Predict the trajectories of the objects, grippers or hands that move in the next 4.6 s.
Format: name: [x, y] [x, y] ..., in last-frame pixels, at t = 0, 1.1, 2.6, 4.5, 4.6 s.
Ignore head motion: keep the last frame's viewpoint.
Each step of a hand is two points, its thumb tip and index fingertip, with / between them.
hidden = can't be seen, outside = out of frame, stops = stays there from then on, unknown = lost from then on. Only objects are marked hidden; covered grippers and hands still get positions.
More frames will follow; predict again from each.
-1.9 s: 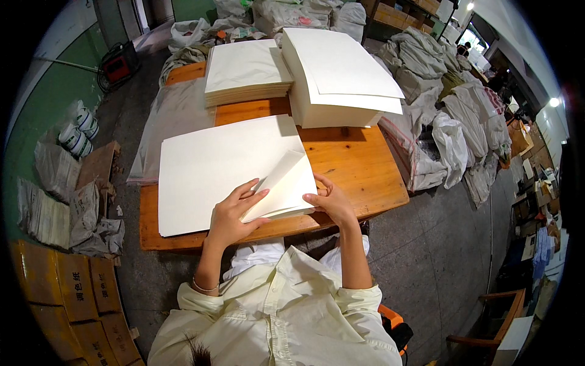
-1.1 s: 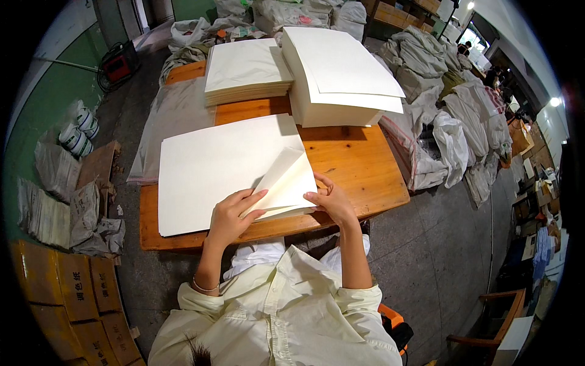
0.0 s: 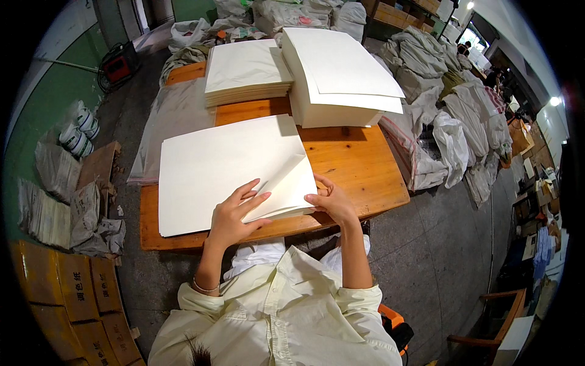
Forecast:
left hand: [262, 213]/[269, 194] [256, 209]/[266, 190] [263, 214]/[268, 189] [252, 203]/[263, 189] [251, 202]/[262, 188]
right hand: [307, 198]/[310, 176] [319, 182]/[318, 170] [308, 193]/[318, 171] [308, 198]/[313, 173] [308, 199]/[313, 173]

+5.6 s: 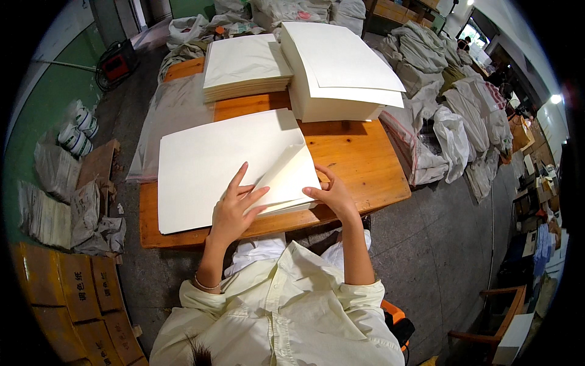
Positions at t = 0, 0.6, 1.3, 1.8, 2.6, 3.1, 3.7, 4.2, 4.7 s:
batch of white paper sheets: [230, 167] [229, 166] [223, 167] [239, 162] [247, 132] [248, 141] [258, 138] [312, 206] [314, 205]
clear plastic bag: hidden hidden hidden [145, 133] hidden hidden hidden [169, 115] [171, 124]
left hand: [261, 206]/[266, 189] [268, 213]/[270, 188] [252, 199]/[263, 182] [222, 183]/[211, 160] [168, 143]/[173, 134] [157, 139]/[165, 124] [182, 140]/[185, 137] [163, 153]/[154, 144] [157, 116]/[153, 116]
right hand: [304, 192]/[313, 166] [303, 190]/[312, 167] [336, 142]/[313, 149] [298, 142]/[298, 135] [337, 151]/[332, 134] [339, 141]/[334, 128] [354, 172]/[347, 161] [381, 236]/[380, 237] [382, 240]/[379, 235]

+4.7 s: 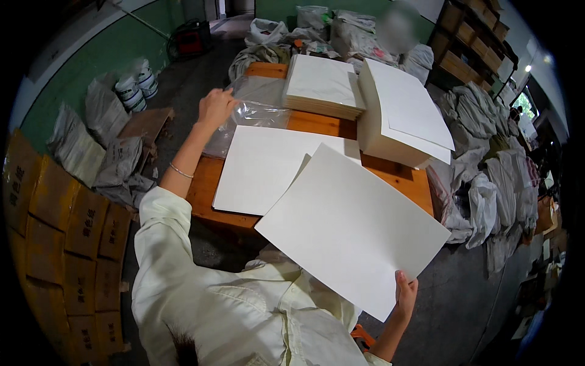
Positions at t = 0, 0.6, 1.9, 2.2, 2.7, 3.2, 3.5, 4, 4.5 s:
batch of white paper sheets: [352, 227] [368, 244] [373, 279] [372, 285] [367, 281] [365, 280] [364, 280] [372, 284] [372, 284]
clear plastic bag: [249, 114] [266, 144] [320, 168] [314, 174] [316, 176] [329, 176] [340, 180] [320, 182] [304, 178]
left hand: [237, 103]/[232, 101] [249, 134]/[229, 144] [332, 236]/[337, 203] [321, 193]/[311, 157] [311, 212]/[294, 190] [320, 217]/[332, 200] [332, 194]/[338, 173] [316, 149]/[319, 149] [300, 182]/[314, 157]
right hand: [400, 274]/[399, 269] [414, 291]/[406, 286] [421, 323]/[415, 312] [418, 327]/[414, 317] [415, 324]/[410, 314] [411, 323]/[406, 313] [409, 322]/[404, 313] [415, 327]/[409, 318] [418, 325]/[412, 315]

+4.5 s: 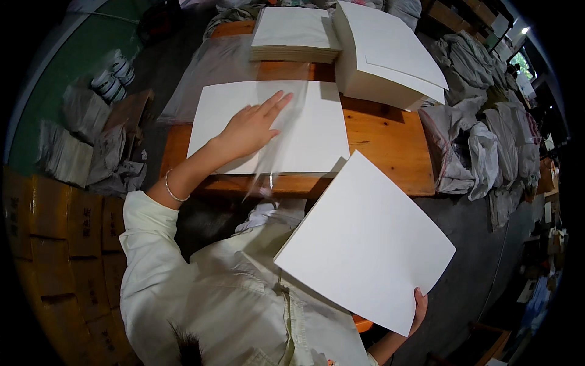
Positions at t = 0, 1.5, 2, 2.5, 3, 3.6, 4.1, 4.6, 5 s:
batch of white paper sheets: [367, 242] [382, 262] [382, 262] [386, 263] [374, 241] [330, 241] [325, 219] [329, 208] [327, 209]
clear plastic bag: [274, 128] [323, 128] [342, 140] [306, 118] [269, 129] [258, 124] [260, 122] [250, 124] [251, 124]
left hand: [272, 134]/[284, 104] [380, 159]/[399, 166] [357, 135]/[371, 124] [255, 95]/[272, 92] [216, 162]/[230, 125] [259, 159]/[253, 153] [253, 153]/[254, 150] [231, 171]/[238, 161] [222, 174]/[232, 162]
right hand: [420, 289]/[413, 277] [415, 316]/[411, 304] [415, 314]/[409, 303] [417, 314]/[411, 303] [425, 285]/[419, 275] [412, 267]/[404, 259] [405, 250]/[396, 248] [387, 252]/[383, 247] [385, 254]/[379, 254]

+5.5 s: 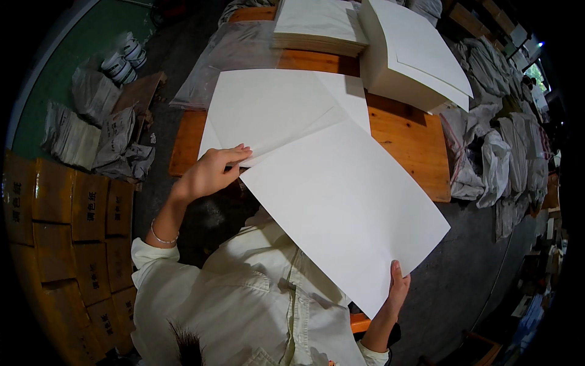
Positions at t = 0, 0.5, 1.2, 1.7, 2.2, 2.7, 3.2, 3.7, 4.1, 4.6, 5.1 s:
batch of white paper sheets: [346, 209] [337, 199] [327, 172] [317, 173] [310, 165] [298, 146] [300, 131] [320, 114] stops
clear plastic bag: [272, 113] [277, 113] [275, 113] [263, 120] [284, 135] [297, 140] [301, 134] [321, 118] [318, 119] [323, 121] [318, 126]
left hand: [236, 166]/[248, 153] [256, 157]/[257, 146] [287, 136]/[296, 120] [267, 133]/[275, 113] [298, 162]/[312, 142] [326, 204]/[344, 180] [324, 207]/[342, 182] [232, 173]/[229, 168] [256, 189]/[265, 195] [249, 185]/[257, 192] [238, 180]/[247, 187]
right hand: [394, 261]/[389, 257] [373, 253]/[368, 248] [365, 239]/[362, 229] [354, 239]/[349, 228] [345, 231]/[340, 219] [324, 202]/[316, 193] [310, 173]/[298, 169] [309, 199]/[289, 189] [269, 195]/[269, 185] [263, 199]/[266, 190] [330, 225]/[331, 222]

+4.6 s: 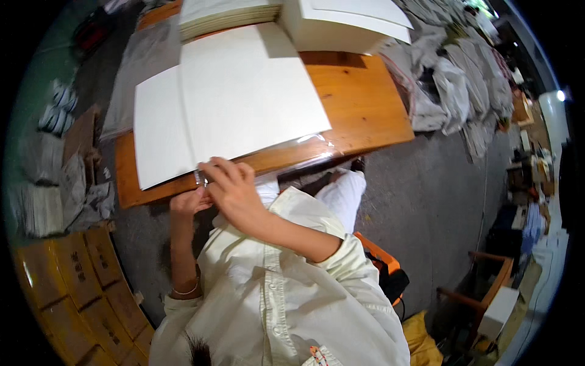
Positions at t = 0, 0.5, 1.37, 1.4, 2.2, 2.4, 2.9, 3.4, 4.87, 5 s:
batch of white paper sheets: [249, 90] [249, 90] [244, 93] [245, 92] [221, 76] [235, 87] [236, 92] [235, 90] [234, 86] [234, 85]
clear plastic bag: [250, 97] [248, 103] [244, 98] [245, 97] [221, 73] [236, 89] [237, 97] [236, 92] [235, 88] [235, 87]
left hand: [199, 188]/[209, 192] [187, 187]/[198, 190] [194, 178]/[193, 172] [194, 179]/[193, 172] [128, 90]/[137, 83] [172, 154]/[177, 150] [187, 177]/[185, 173] [180, 156]/[177, 153] [189, 156]/[194, 148] [186, 156]/[192, 148]
right hand: [215, 197]/[215, 188] [291, 202]/[290, 198] [326, 148]/[327, 142] [326, 148]/[327, 143] [343, 47]/[337, 43] [329, 128]/[326, 128] [326, 150]/[325, 146] [323, 124]/[322, 125] [316, 125]/[311, 119] [325, 124]/[316, 117]

